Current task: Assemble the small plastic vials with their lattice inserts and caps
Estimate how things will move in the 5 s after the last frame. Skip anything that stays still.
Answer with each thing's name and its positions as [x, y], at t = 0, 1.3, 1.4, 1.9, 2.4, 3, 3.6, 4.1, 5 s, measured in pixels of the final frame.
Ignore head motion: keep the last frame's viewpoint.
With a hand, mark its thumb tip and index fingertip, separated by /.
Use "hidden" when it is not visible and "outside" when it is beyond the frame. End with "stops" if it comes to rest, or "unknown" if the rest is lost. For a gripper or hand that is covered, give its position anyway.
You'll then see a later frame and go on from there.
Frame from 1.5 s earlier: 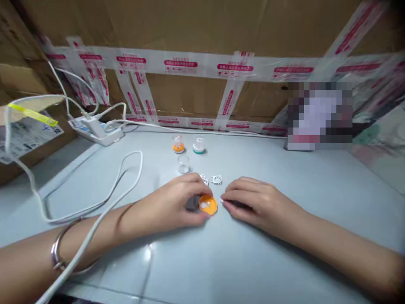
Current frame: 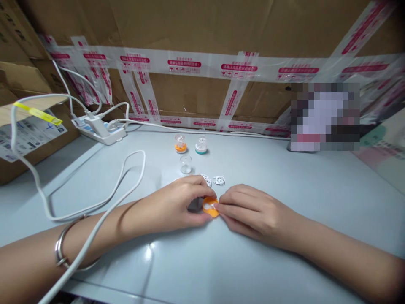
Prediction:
white round plastic cap: [195, 205] [195, 205] [195, 205] [188, 192] [203, 193] [200, 191] [210, 201] [210, 202] [212, 206]
left hand: [212, 213]/[221, 202] [207, 213]/[210, 184] [198, 204]/[201, 181] [187, 199]/[193, 189] [202, 198]/[212, 193] [207, 184]/[202, 200] [220, 216]/[215, 198] [217, 214]/[221, 198] [217, 220]/[208, 208]
right hand: [226, 214]/[218, 214] [220, 216]/[217, 212] [220, 216]/[216, 210] [218, 220]/[211, 199] [217, 219]/[215, 202] [218, 218]/[214, 203] [215, 218]/[212, 204] [216, 217]/[212, 204] [217, 221]/[210, 203]

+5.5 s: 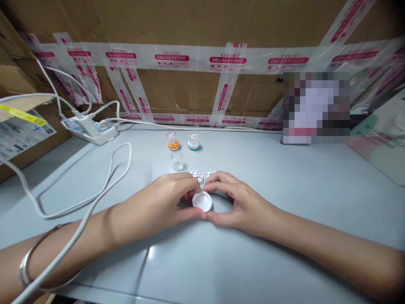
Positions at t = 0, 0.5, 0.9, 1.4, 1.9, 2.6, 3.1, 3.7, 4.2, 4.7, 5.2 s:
white round plastic cap: [202, 202] [200, 202] [199, 200] [200, 199] [201, 200] [203, 182] [206, 185] [206, 184] [204, 187] [202, 190] [205, 193]
left hand: [205, 213]/[196, 203] [202, 211]/[202, 204] [198, 208]/[202, 203] [201, 210]/[199, 199] [203, 212]/[200, 199] [204, 193]/[207, 181] [206, 192]/[211, 180] [205, 185]/[210, 187] [207, 194]/[210, 187] [203, 201]/[201, 191] [203, 204]/[210, 188]
right hand: [208, 215]/[200, 200] [210, 204]/[199, 203] [205, 205]/[201, 200] [205, 211]/[198, 197] [208, 213]/[200, 195] [211, 194]/[205, 176] [207, 199]/[202, 178] [205, 202]/[199, 185] [203, 203]/[200, 186] [206, 200]/[196, 181] [208, 194]/[201, 183]

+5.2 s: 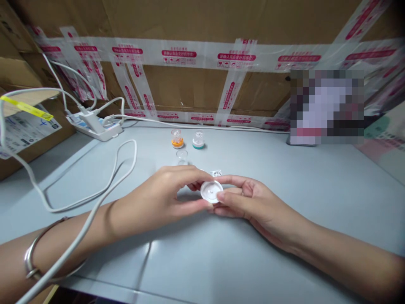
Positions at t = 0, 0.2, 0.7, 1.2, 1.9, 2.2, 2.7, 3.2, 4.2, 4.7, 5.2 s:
orange round cap: hidden hidden hidden hidden [218, 191] [218, 194] [215, 198] [212, 202] [210, 204] hidden hidden
white round plastic cap: [211, 192] [211, 191] [213, 196] [210, 187] [209, 190] [209, 195] [210, 202] [215, 192] [215, 195] [212, 197] [208, 199]
left hand: [209, 203]/[217, 187] [210, 201]/[218, 184] [215, 206]/[217, 191] [213, 197]/[216, 182] [210, 201]/[214, 188] [204, 201]/[216, 191] [204, 209]/[223, 196] [210, 209]/[225, 181] [210, 213]/[217, 198] [207, 208]/[210, 202] [208, 217]/[208, 204]
right hand: [215, 193]/[207, 182] [217, 193]/[209, 184] [213, 190]/[206, 192] [220, 181]/[207, 184] [214, 199]/[208, 189] [215, 200]/[208, 194] [216, 194]/[203, 196] [218, 183]/[214, 178] [219, 197]/[214, 181] [215, 205]/[211, 188] [211, 208]/[208, 191]

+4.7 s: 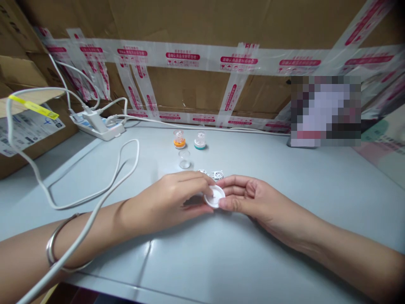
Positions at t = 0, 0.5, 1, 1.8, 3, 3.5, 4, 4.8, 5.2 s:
white lattice insert: [212, 174] [212, 174] [212, 174] [209, 176] [208, 160] [207, 161] [210, 165] [215, 170] [216, 170]
left hand: [210, 207]/[213, 202] [211, 216]/[211, 204] [212, 209]/[214, 179] [196, 178]/[200, 176] [208, 167]/[205, 169] [204, 180]/[211, 160] [203, 179]/[213, 166] [207, 183]/[219, 167] [210, 182]/[223, 162]
right hand: [218, 205]/[214, 187] [214, 207]/[210, 191] [213, 204]/[212, 197] [219, 180]/[216, 174] [214, 166]/[213, 168] [212, 168]/[214, 170] [211, 172]/[216, 173] [216, 170]/[205, 168] [216, 174]/[207, 172]

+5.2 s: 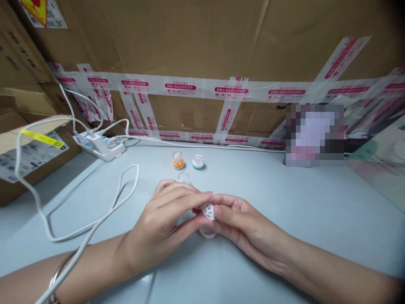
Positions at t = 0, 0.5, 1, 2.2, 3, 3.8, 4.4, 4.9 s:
white lattice insert: [209, 212] [209, 206] [212, 206] [208, 201] [206, 201] [205, 200] [209, 206] [212, 210]
left hand: [206, 217]/[217, 200] [205, 214]/[210, 208] [206, 213]/[210, 209] [203, 207]/[209, 198] [202, 210]/[206, 198] [201, 208]/[206, 197] [201, 213]/[209, 206] [205, 219]/[209, 211]
right hand: [210, 210]/[203, 205] [209, 213]/[201, 212] [208, 211]/[202, 211] [206, 208]/[205, 198] [208, 202]/[207, 195] [209, 204]/[205, 197] [203, 220]/[210, 208] [205, 219]/[211, 213]

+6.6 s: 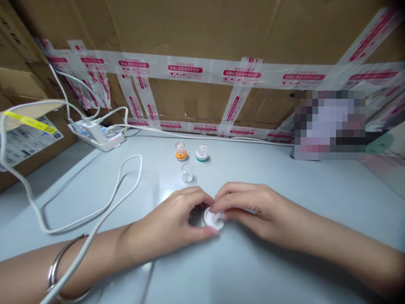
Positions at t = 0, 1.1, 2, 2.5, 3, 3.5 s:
white round plastic cap: [214, 219] [216, 218] [214, 217] [206, 206] stops
white lattice insert: [218, 215] [219, 215] [243, 192] [238, 212] stops
left hand: [217, 232]/[218, 213] [218, 234]/[221, 219] [215, 226]/[223, 213] [211, 217]/[211, 203] [214, 220]/[205, 207] [210, 220]/[209, 208]
right hand: [225, 213]/[213, 220] [231, 211]/[213, 220] [244, 188]/[238, 198] [210, 220]/[206, 207] stops

